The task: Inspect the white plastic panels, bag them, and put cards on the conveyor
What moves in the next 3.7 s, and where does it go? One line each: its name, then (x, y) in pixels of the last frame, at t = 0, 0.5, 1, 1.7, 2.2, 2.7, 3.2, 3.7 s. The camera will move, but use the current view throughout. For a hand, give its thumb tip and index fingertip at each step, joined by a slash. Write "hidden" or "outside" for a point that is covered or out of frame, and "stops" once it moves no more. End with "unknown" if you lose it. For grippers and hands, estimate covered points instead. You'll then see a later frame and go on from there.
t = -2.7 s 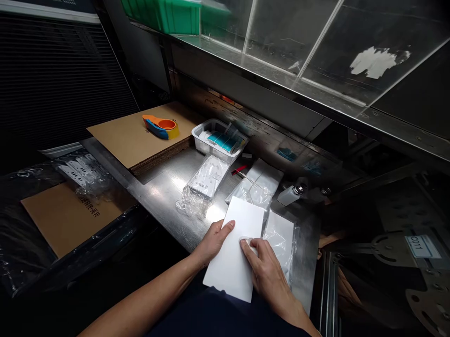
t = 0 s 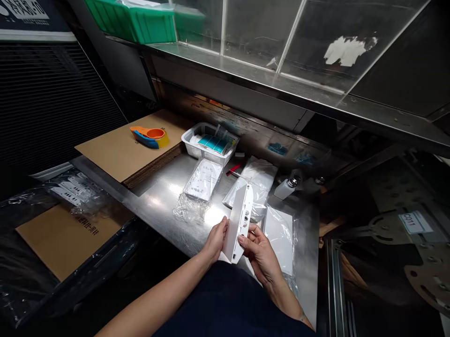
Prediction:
white plastic panel: (238, 223) (240, 227) (237, 229) (238, 233) (239, 236) (236, 216) (231, 207) (239, 206)
left hand: (227, 216)/(238, 221) (241, 227)/(231, 207) (242, 230)/(232, 208) (243, 233)/(233, 209) (245, 241)/(232, 208) (229, 235)/(228, 205) (218, 184)/(241, 199) (220, 188)/(239, 194)
right hand: (241, 237)/(244, 232) (239, 242)/(243, 239) (239, 246)/(243, 242) (253, 210)/(250, 209) (241, 213)/(240, 209) (238, 242)/(234, 240) (261, 226)/(254, 224) (243, 243)/(242, 255)

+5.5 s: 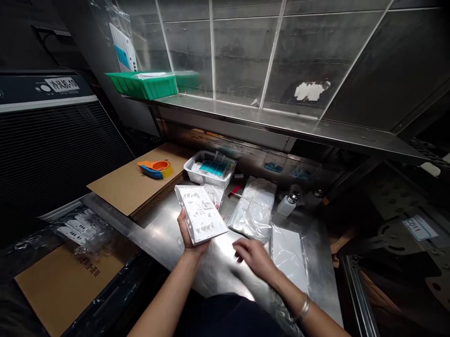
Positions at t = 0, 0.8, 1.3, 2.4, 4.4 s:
white plastic panel: (201, 213) (235, 237) (226, 243) (225, 246) (261, 241)
clear plastic bag: hidden (256, 206) (256, 206) (255, 210) (256, 261)
left hand: (188, 210)/(203, 201) (235, 231)/(239, 234) (228, 235)/(228, 231) (224, 238)/(229, 241) (260, 267)/(260, 261)
right hand: (234, 248)/(230, 249) (256, 214)/(253, 209) (256, 212)/(261, 206) (253, 228)/(251, 230) (260, 245)/(258, 233)

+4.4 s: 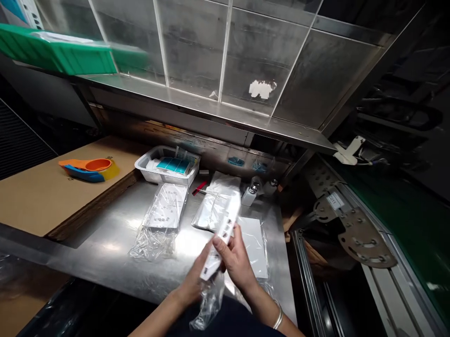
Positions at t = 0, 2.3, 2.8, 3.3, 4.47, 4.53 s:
white plastic panel: (221, 236) (255, 225) stops
white plastic panel: hidden (374, 172) (356, 172) (312, 191) (212, 241) (211, 240)
clear plastic bag: (217, 257) (257, 240) stops
right hand: (219, 241)/(219, 229) (384, 168)/(384, 170) (373, 165)/(370, 167) (349, 193)/(349, 188) (237, 214)/(233, 222) (244, 214)/(240, 221)

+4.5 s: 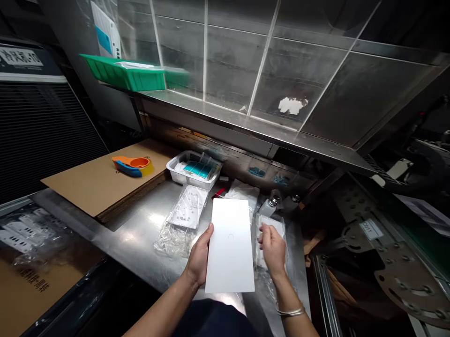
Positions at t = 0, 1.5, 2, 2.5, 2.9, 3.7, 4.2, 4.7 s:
white plastic panel: (231, 245) (257, 238) (240, 233) (235, 247) (233, 253) (237, 268) (238, 279) (237, 274)
left hand: (215, 225)/(234, 229) (270, 301)/(253, 234) (226, 236)/(231, 229) (239, 252)/(226, 227) (236, 253)/(225, 232) (242, 267)/(230, 239) (244, 278)/(227, 243) (245, 282)/(226, 237)

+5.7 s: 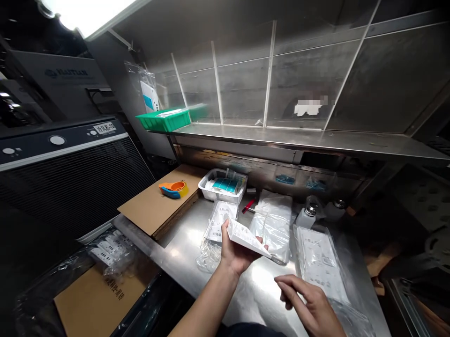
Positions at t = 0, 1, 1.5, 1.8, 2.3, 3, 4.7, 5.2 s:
white plastic panel: (248, 239) (231, 265) (259, 256) (252, 254) (261, 242) (252, 254) (220, 213) (220, 213)
clear plastic bag: (272, 223) (272, 223) (271, 226) (273, 224) (266, 227) (248, 265) (218, 232) (218, 232)
left hand: (230, 219)/(247, 229) (226, 250)/(240, 250) (259, 250)/(264, 255) (255, 250)/(257, 243) (250, 232)/(265, 236) (237, 285)/(254, 275) unknown
right hand: (282, 286)/(276, 287) (272, 248)/(268, 249) (270, 230)/(274, 237) (282, 214)/(282, 221) (276, 233)/(271, 233) (252, 317)/(253, 331) outside outside

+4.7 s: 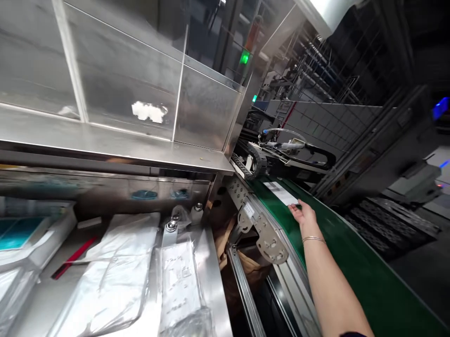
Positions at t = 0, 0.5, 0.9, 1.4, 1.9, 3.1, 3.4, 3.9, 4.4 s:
white plastic panel: (281, 193) (287, 190) (285, 218) outside outside outside outside hidden hidden
right hand: (297, 201)/(298, 199) (304, 191)/(301, 192) (306, 224)/(308, 224) outside outside outside outside outside outside

